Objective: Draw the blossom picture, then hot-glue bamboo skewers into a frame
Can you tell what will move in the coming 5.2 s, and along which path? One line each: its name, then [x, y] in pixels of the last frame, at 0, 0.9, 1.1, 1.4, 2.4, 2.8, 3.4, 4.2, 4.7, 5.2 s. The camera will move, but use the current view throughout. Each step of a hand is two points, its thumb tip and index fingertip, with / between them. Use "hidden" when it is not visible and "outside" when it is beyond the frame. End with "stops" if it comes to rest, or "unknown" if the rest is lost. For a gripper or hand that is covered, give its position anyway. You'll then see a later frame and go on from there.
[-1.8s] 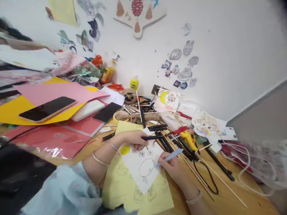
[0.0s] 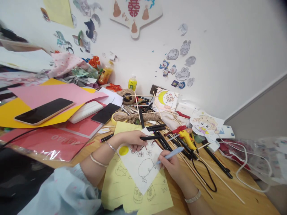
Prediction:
light blue marker: [171, 155] [163, 164] stops
right hand: [159, 156]/[161, 163] [148, 161]/[155, 168] [148, 162]/[155, 168] [148, 162]/[155, 169] [149, 162]/[154, 170] [148, 163]/[154, 170] [149, 162]/[155, 170] [149, 162]/[155, 170] [149, 162]/[155, 169] [149, 162]/[154, 171]

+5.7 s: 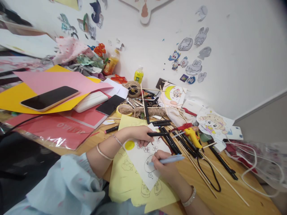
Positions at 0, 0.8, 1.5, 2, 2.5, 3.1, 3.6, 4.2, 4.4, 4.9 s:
light blue marker: [168, 160] [168, 160] [168, 160] [175, 157] [181, 160] [169, 160] stops
right hand: [153, 157]/[158, 165] [154, 156]/[159, 164] [154, 156]/[160, 163] [159, 151]/[163, 161] [160, 151]/[162, 155] [153, 154]/[159, 163] [153, 153]/[161, 162] [153, 154]/[159, 164] [153, 154]/[160, 163] [154, 153]/[161, 162]

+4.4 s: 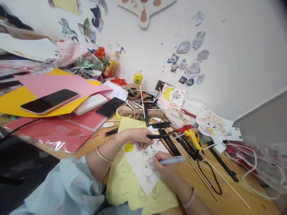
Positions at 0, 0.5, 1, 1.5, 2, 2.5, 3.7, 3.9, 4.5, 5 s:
white paper with blossom drawing: [144, 164] [144, 164] [144, 164] [144, 163] [144, 164] [144, 164] [145, 163] [145, 163] [145, 163] [144, 157]
right hand: [153, 157]/[160, 166] [154, 156]/[161, 164] [153, 157]/[160, 166] [154, 156]/[161, 165] [153, 157]/[159, 167] [153, 157]/[159, 167] [154, 156]/[162, 164] [154, 156]/[162, 164] [155, 155]/[162, 164] [157, 152]/[161, 161]

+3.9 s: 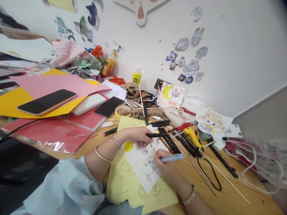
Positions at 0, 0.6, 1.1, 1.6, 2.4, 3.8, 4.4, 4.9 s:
white paper with blossom drawing: [144, 162] [145, 162] [143, 156] stops

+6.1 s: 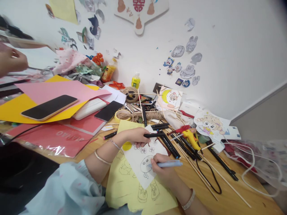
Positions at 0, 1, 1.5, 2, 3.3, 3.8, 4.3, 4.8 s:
light blue marker: [166, 165] [166, 164] [166, 164] [166, 164] [166, 163] [166, 163] [167, 162] [170, 157]
white paper with blossom drawing: [143, 158] [143, 159] [144, 159] [143, 159] [143, 159] [143, 159] [143, 159] [142, 164]
right hand: [152, 159]/[158, 167] [152, 160]/[158, 168] [151, 160]/[158, 169] [152, 160]/[159, 168] [152, 159]/[158, 168] [152, 159]/[158, 168] [152, 159]/[159, 167] [155, 154]/[160, 163]

